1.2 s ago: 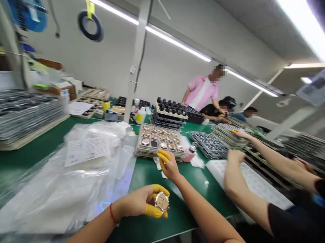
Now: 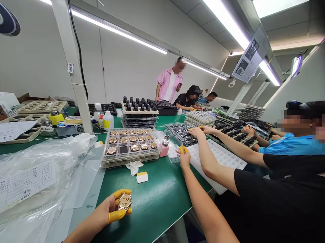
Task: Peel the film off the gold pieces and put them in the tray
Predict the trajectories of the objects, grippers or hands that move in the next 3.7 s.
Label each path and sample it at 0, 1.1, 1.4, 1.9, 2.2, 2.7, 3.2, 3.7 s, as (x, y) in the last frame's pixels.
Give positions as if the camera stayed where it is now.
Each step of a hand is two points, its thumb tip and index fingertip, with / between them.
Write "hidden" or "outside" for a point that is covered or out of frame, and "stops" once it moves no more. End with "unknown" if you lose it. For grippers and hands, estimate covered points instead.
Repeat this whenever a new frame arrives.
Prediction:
gold watch case: (125, 201) (92, 177) (94, 177) (101, 182) (93, 183) (96, 177) (109, 183) (110, 183)
small clear plastic bag: (175, 154) (112, 191) (114, 202) (118, 202) (110, 188) (110, 191) (113, 197) (114, 203)
left hand: (127, 209)/(132, 193) (101, 178)/(92, 171) (103, 177)/(95, 169) (106, 185)/(98, 173) (104, 189)/(94, 176) (104, 180)/(98, 169) (112, 188)/(109, 174) (114, 187)/(112, 174)
right hand: (181, 148)/(181, 146) (123, 190)/(119, 184) (117, 210)/(114, 199) (123, 180)/(121, 176) (120, 193)/(120, 171) (119, 186)/(116, 182) (122, 185)/(120, 176) (127, 181)/(126, 183)

